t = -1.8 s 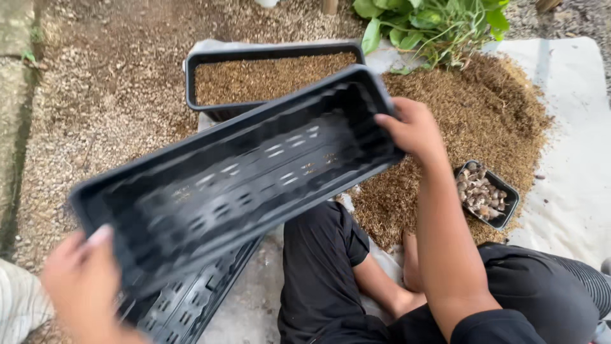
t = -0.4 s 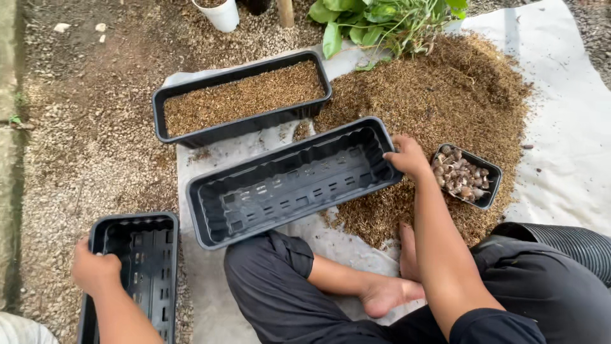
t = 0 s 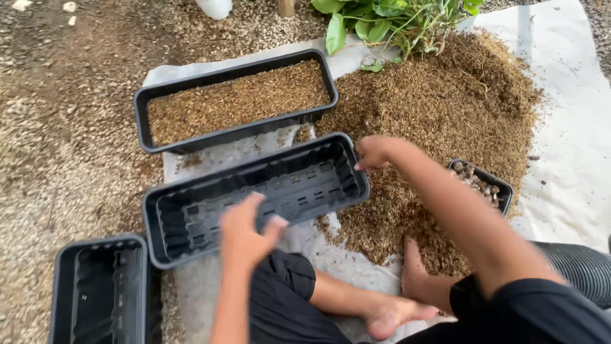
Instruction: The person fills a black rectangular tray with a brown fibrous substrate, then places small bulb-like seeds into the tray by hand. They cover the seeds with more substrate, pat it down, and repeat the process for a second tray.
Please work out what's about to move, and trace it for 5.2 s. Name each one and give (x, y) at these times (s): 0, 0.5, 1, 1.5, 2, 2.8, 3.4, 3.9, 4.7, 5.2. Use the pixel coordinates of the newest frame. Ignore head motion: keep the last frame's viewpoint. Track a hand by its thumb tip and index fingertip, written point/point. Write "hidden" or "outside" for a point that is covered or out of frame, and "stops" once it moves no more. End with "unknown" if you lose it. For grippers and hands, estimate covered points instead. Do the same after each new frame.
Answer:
long black planter tray: (256, 199) (266, 212) (287, 192) (287, 192) (274, 205) (276, 201) (274, 204) (285, 203) stops
left hand: (281, 220)/(265, 197) (319, 247)/(325, 228) (436, 205)/(443, 185) (403, 207)/(403, 190) (352, 230)/(352, 218) (305, 216)/(295, 202) (204, 234)/(182, 208) (202, 233)/(188, 207) (190, 231)/(175, 208) (189, 232)/(174, 209)
right hand: (357, 170)/(357, 158) (420, 148)/(418, 134) (481, 189)/(474, 176) (455, 210)/(452, 176) (416, 150)/(413, 111) (380, 148)/(384, 128) (376, 130)/(380, 111) (383, 164)/(391, 133) (356, 142)/(362, 105) (396, 118)/(422, 103)

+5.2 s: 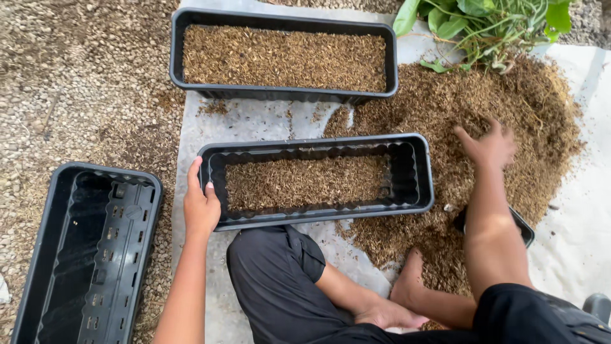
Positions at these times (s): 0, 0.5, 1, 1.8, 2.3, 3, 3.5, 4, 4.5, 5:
right hand: (455, 128)/(487, 121) (422, 175)/(446, 149) (450, 156)/(458, 137) (383, 189)/(372, 172) (260, 187)/(263, 176) (463, 131)/(486, 120) (409, 164)/(433, 140) (414, 170)/(404, 171) (413, 158)/(418, 115) (273, 206)/(254, 192)

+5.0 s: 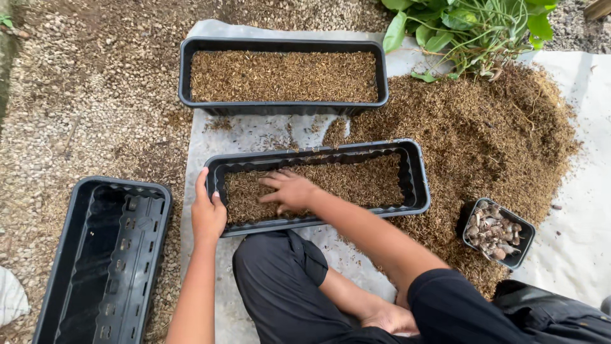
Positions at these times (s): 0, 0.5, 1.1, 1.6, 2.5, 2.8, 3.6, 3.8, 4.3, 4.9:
right hand: (276, 214)/(258, 202) (342, 203)/(332, 187) (415, 124)/(413, 116) (407, 167)/(413, 154) (371, 188)/(380, 159) (323, 179)/(330, 169) (247, 220)/(232, 202) (236, 203)/(227, 185) (257, 211)/(239, 201) (384, 174)/(386, 171)

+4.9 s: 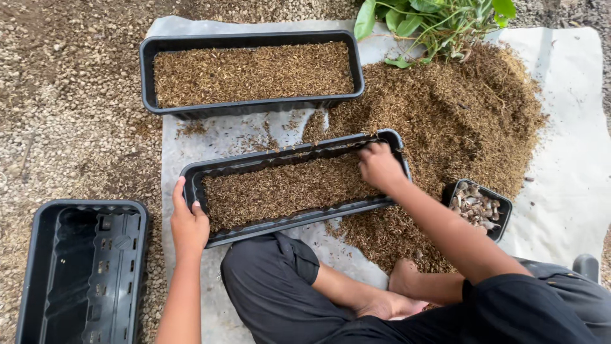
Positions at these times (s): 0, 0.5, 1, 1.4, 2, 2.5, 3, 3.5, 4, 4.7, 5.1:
long black planter tray: (296, 187) (296, 187) (281, 190) (281, 187) (286, 188) stops
small black tub of bulbs: (479, 209) (479, 209) (479, 209) (452, 187) (433, 146) stops
handful of small bulbs: hidden hidden hidden hidden hidden hidden (429, 147) (389, 160) (359, 177) (340, 182) (347, 182)
right hand: (367, 165)/(368, 162) (330, 176)/(328, 164) (501, 156)/(500, 157) (468, 212)/(473, 216) (431, 143)/(445, 133) (404, 142)/(410, 131) (421, 145)/(421, 137) (378, 160)/(374, 151) (373, 181)/(364, 169) (348, 181)/(345, 177) (415, 121)/(414, 122)

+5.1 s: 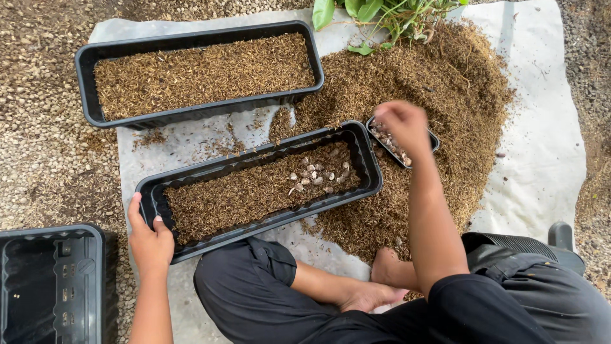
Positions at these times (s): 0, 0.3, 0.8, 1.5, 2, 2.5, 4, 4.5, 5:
handful of small bulbs: hidden hidden hidden hidden (392, 135) (421, 134) (239, 205) stops
right hand: (377, 110)/(377, 111) (386, 137)/(399, 130) (380, 142)/(394, 133) (380, 143)/(396, 133) (381, 147)/(393, 137) (414, 120)/(420, 118) (247, 202)/(235, 197) (375, 123)/(396, 110) (371, 130)/(387, 118)

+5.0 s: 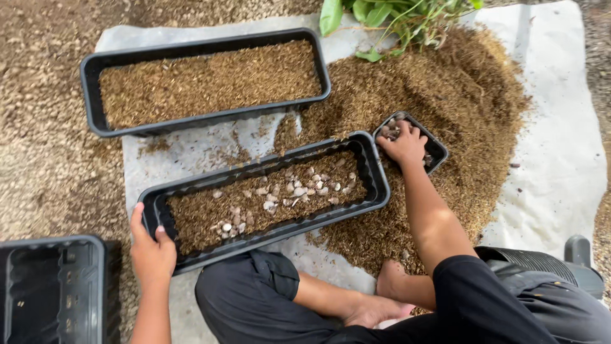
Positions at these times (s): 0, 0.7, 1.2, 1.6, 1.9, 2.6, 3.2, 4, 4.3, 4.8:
long black planter tray: (264, 202) (274, 194) (272, 195) (268, 196) stops
handful of small bulbs: hidden (393, 129) (414, 141) (259, 190) (189, 217) (196, 226) stops
left hand: (159, 231)/(139, 206) (161, 229)/(141, 201) (155, 230)/(140, 203) (156, 232)/(138, 203) (153, 231)/(135, 203) (177, 231)/(138, 202) (176, 226)/(139, 200) (165, 227)/(140, 205) stops
right hand: (379, 138)/(396, 125) (379, 140)/(390, 132) (413, 131)/(414, 128) (239, 187)/(234, 187) (182, 218)/(172, 207) (251, 195)/(249, 192) (302, 210)/(293, 204) (231, 213)/(224, 207) (247, 199)/(233, 196) (237, 228)/(213, 216)

